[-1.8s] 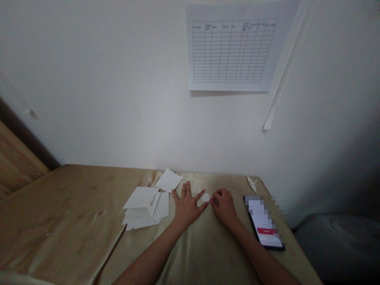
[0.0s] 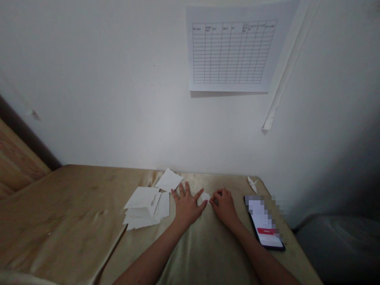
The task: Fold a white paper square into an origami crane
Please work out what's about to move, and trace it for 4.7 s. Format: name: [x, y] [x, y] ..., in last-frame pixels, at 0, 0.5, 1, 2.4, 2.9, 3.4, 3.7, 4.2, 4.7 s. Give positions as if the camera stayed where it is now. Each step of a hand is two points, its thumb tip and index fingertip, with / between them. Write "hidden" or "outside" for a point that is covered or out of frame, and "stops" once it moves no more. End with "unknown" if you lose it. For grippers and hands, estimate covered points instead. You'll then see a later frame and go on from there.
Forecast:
left hand: [207, 201]/[201, 188] [207, 202]/[201, 188] [207, 202]/[201, 187] [201, 202]/[204, 197] stops

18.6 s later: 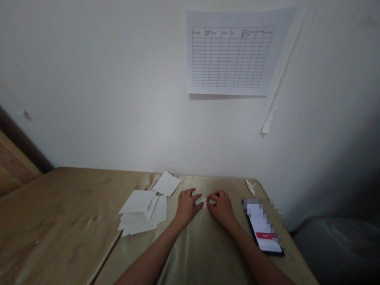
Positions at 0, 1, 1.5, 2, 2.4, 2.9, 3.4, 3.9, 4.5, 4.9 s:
left hand: [202, 204]/[203, 195] [203, 207]/[203, 201] [203, 206]/[203, 201] [204, 202]/[205, 199] [204, 203]/[205, 203] stops

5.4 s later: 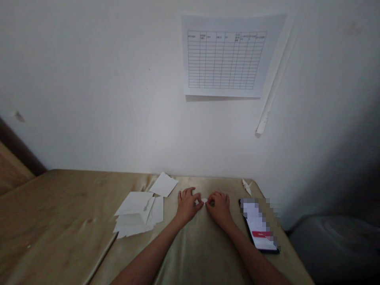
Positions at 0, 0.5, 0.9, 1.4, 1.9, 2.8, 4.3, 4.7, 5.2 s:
left hand: [201, 204]/[200, 202] [202, 205]/[201, 203] [201, 205]/[200, 204] [198, 205]/[201, 202] [198, 205]/[201, 202] [199, 205]/[201, 202] [202, 213]/[206, 200] [195, 204]/[203, 197] [198, 204]/[200, 200]
right hand: [209, 202]/[208, 205] [207, 203]/[208, 202] [209, 204]/[207, 202] [210, 205]/[206, 203] [212, 204]/[206, 204] [211, 204]/[209, 200] [211, 204]/[208, 200] [210, 204]/[203, 197] [205, 204]/[203, 201]

